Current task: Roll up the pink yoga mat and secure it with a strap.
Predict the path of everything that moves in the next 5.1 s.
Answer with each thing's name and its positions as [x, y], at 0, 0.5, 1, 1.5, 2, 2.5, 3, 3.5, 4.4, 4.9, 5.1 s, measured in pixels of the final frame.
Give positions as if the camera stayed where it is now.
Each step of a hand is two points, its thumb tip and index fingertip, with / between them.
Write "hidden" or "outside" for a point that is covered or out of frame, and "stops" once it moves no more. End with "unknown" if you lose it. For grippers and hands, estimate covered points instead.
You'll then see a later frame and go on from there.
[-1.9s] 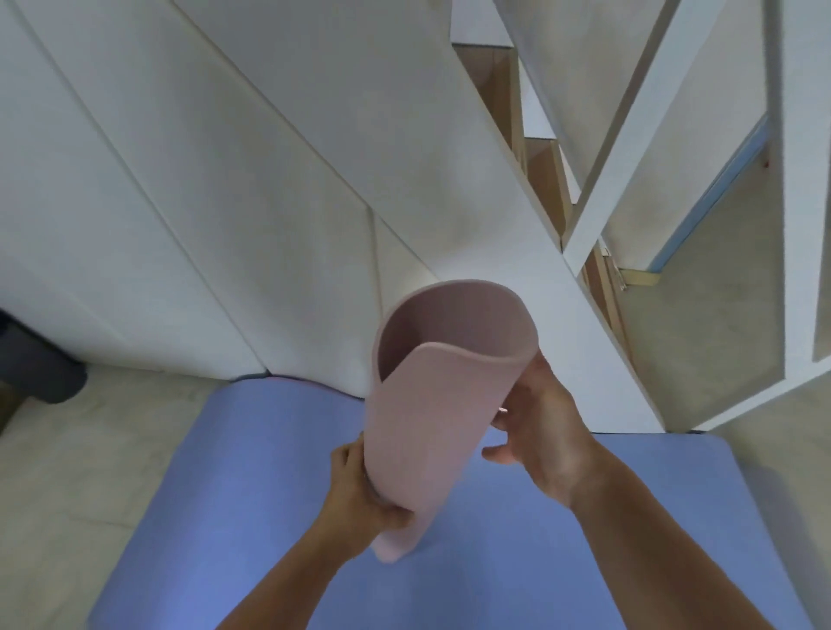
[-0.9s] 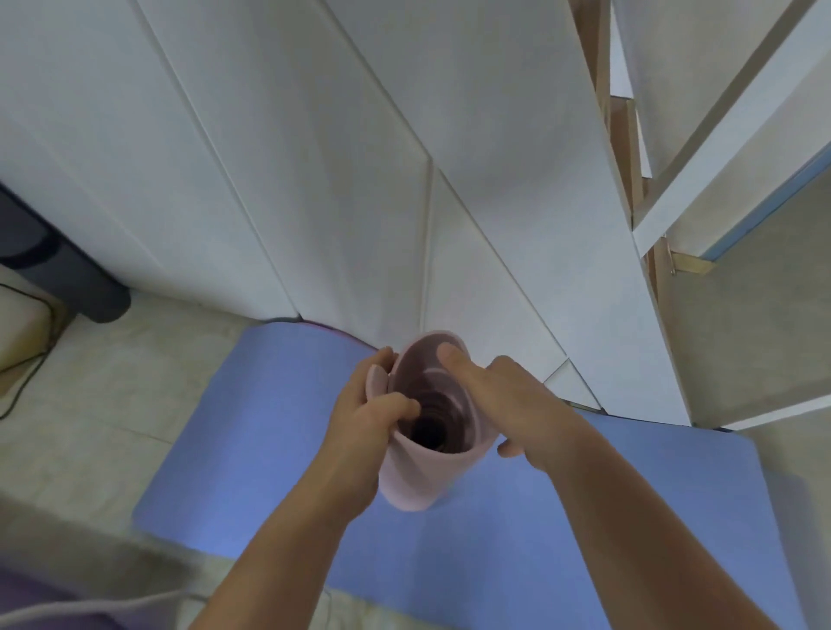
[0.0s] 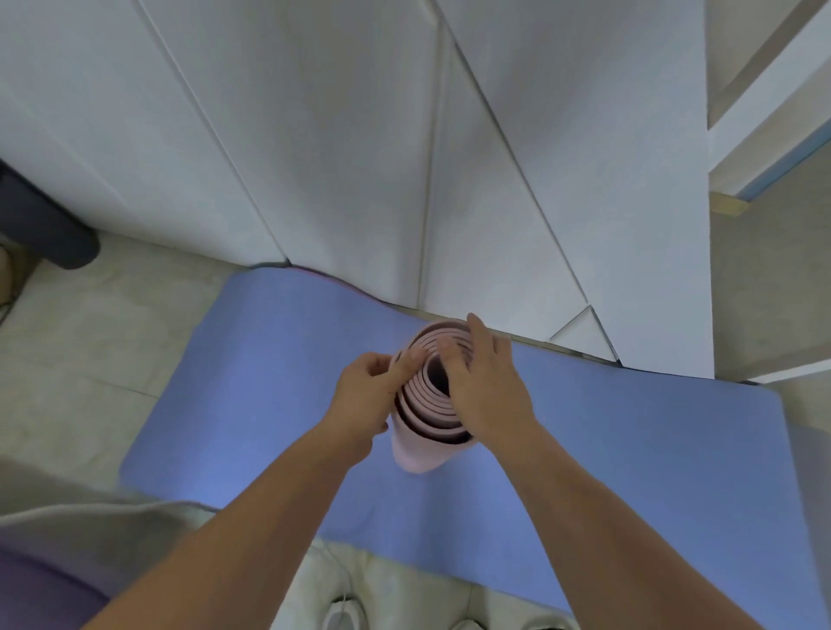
pink yoga mat: [428, 400] [425, 397] [475, 404] [514, 409] [566, 417] [681, 538] [602, 530] [570, 539] [699, 484] [508, 380] [510, 386]
black elastic loop strap: outside outside outside outside outside outside outside outside [647, 442] [476, 412] [470, 403]
left hand: [418, 345]/[407, 366] [362, 366]/[380, 385] [420, 349]/[431, 382] [429, 325]/[435, 354] [532, 406]/[540, 360] [616, 583]/[687, 469] [595, 589]/[646, 573] [580, 593]/[619, 577] [610, 428]/[602, 394] [478, 340]/[461, 319] [482, 314]/[495, 336]
right hand: [450, 340]/[477, 313] [472, 372]/[467, 330] [490, 399]/[477, 338] [526, 402]/[511, 380] [542, 395]/[548, 340] [677, 522]/[699, 500] outside outside [635, 427]/[640, 433] [494, 358]/[504, 375] [494, 352]/[503, 369]

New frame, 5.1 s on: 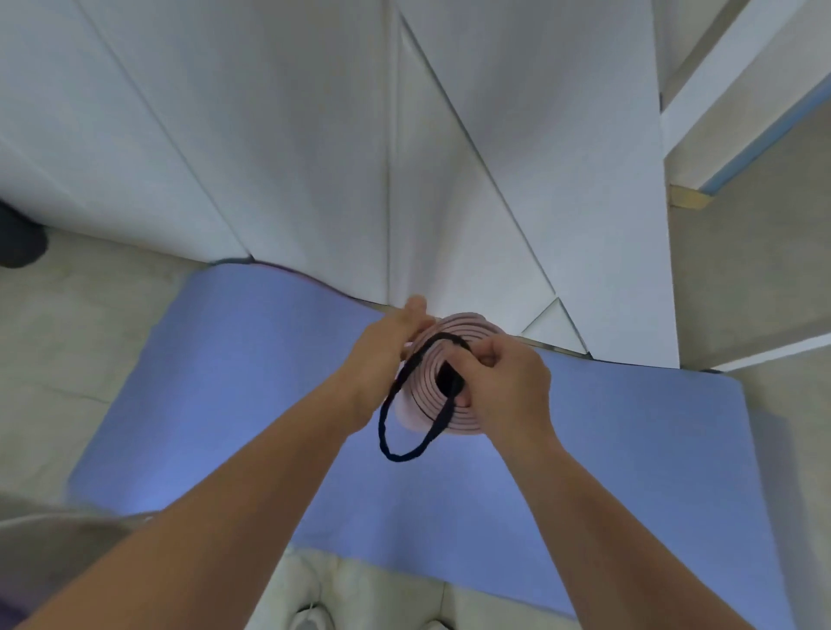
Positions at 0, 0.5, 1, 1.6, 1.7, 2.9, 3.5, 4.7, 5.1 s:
pink yoga mat: [444, 374] [436, 411] [451, 434] [437, 408] [427, 404] [452, 366] stops
black elastic loop strap: [421, 396] [425, 349] [472, 383] [471, 404] [459, 401] [465, 414] [470, 384] [428, 415] [420, 428]
left hand: [432, 302]/[448, 325] [389, 326]/[399, 357] [418, 337]/[411, 372] [400, 309]/[393, 320] [387, 313]/[381, 312] [397, 337]/[411, 346] [405, 318]/[413, 329] [403, 368]/[401, 373] [402, 377]/[404, 378]
right hand: [448, 342]/[457, 360] [436, 344]/[432, 370] [478, 372]/[498, 385] [450, 469]/[452, 468] [436, 466]/[442, 465] [501, 398]/[498, 387] [486, 366]/[487, 344] [483, 376]/[479, 377] [475, 396]/[464, 396]

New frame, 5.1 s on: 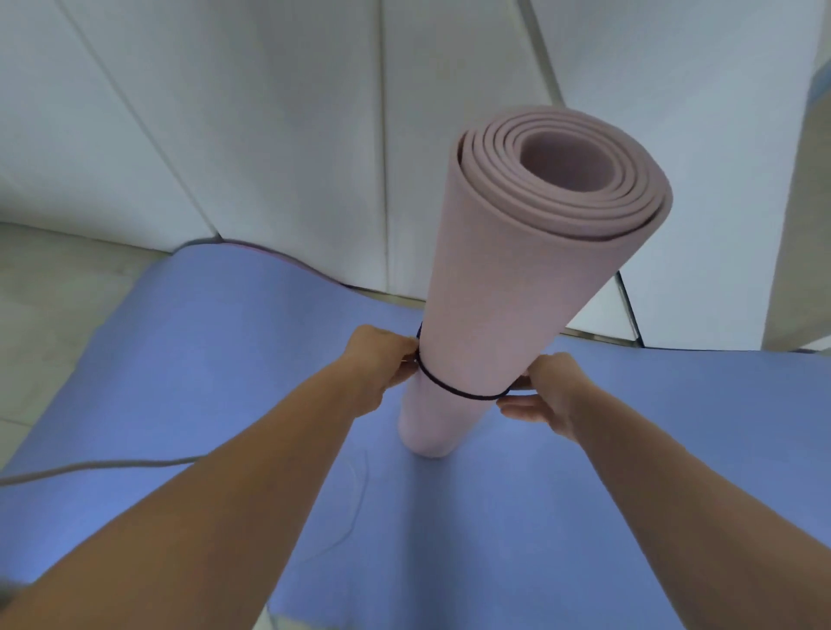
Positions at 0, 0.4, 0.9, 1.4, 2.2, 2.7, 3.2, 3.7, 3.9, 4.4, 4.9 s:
pink yoga mat: [500, 299] [500, 299] [500, 299] [491, 315] [554, 240] hidden hidden hidden hidden outside outside
black elastic loop strap: [460, 391] [458, 400] outside stops
left hand: [413, 352]/[414, 355] [412, 365]/[412, 358] [404, 359]/[419, 348] [425, 308]/[446, 321] [520, 259]/[479, 215] unknown
right hand: [520, 375]/[503, 378] [514, 396]/[507, 396] [533, 381]/[508, 360] [513, 355]/[493, 348] [558, 254]/[546, 222] unknown

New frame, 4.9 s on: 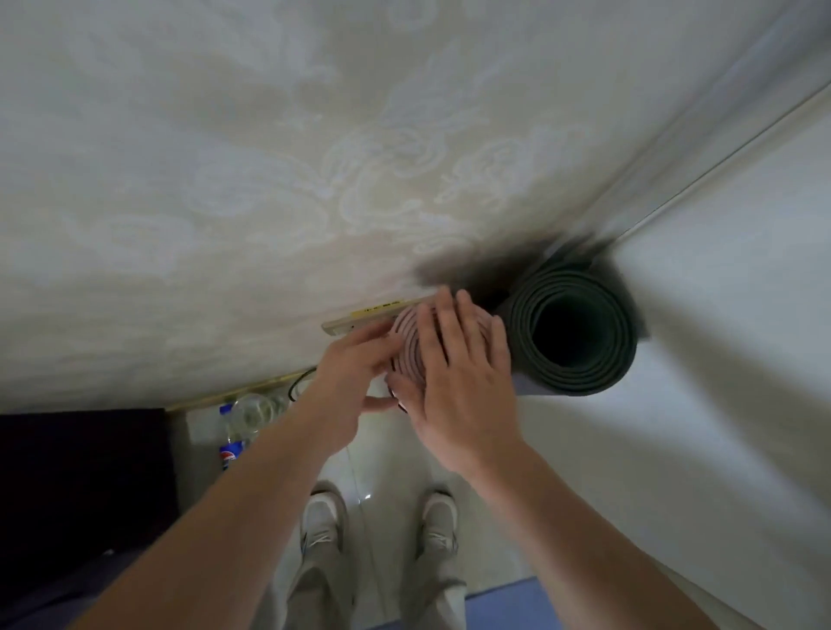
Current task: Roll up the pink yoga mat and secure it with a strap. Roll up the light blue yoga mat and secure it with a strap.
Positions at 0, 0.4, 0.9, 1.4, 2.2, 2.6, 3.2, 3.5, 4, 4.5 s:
left hand: [400, 332]/[407, 320] [393, 315]/[383, 348] [358, 313]/[351, 334] [395, 349]/[401, 314] outside/[83, 623] unknown
right hand: [398, 364]/[428, 308] [388, 390]/[412, 320] [336, 394]/[371, 304] [393, 379]/[420, 309] [401, 544]/[413, 443] unknown

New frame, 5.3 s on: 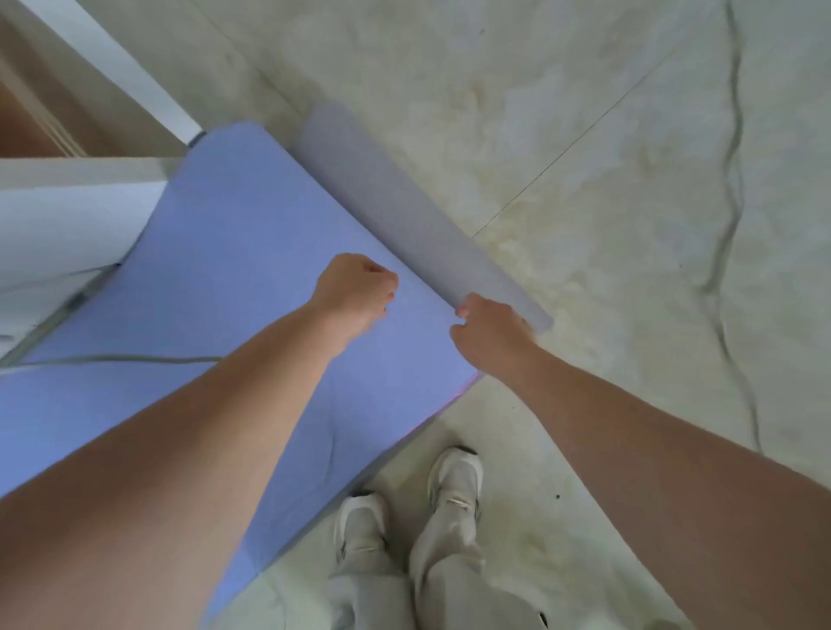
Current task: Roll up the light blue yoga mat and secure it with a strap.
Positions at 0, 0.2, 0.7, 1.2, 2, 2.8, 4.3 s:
light blue yoga mat: [221, 351] [221, 351] [249, 358] outside hidden hidden hidden
left hand: [389, 284]/[394, 282] [395, 284]/[399, 290] [367, 270]/[392, 230] unknown
right hand: [461, 324]/[460, 311] [421, 309]/[449, 283] [396, 334]/[410, 301] unknown

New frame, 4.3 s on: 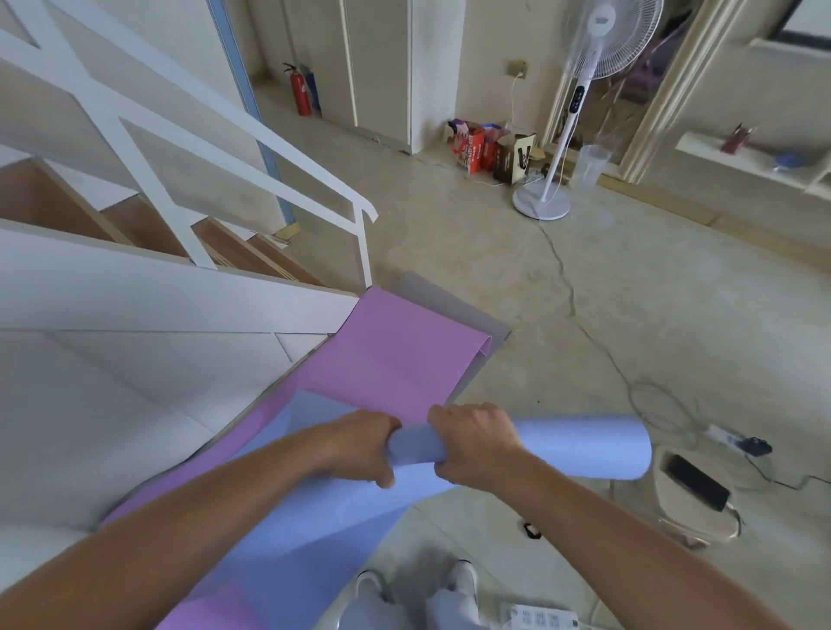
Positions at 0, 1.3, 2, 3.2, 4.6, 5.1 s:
light blue yoga mat: [396, 474] [413, 487] [414, 475] [391, 455] [379, 419] [394, 397]
left hand: [387, 476]/[391, 454] [385, 504]/[392, 462] [386, 489]/[417, 423] [362, 450]/[368, 402] [350, 435]/[347, 331] [372, 382]/[354, 315]
right hand: [445, 458]/[439, 427] [440, 488]/[428, 425] [456, 482]/[445, 429] [435, 462]/[410, 367] [418, 393]/[382, 336] [439, 374]/[399, 286]

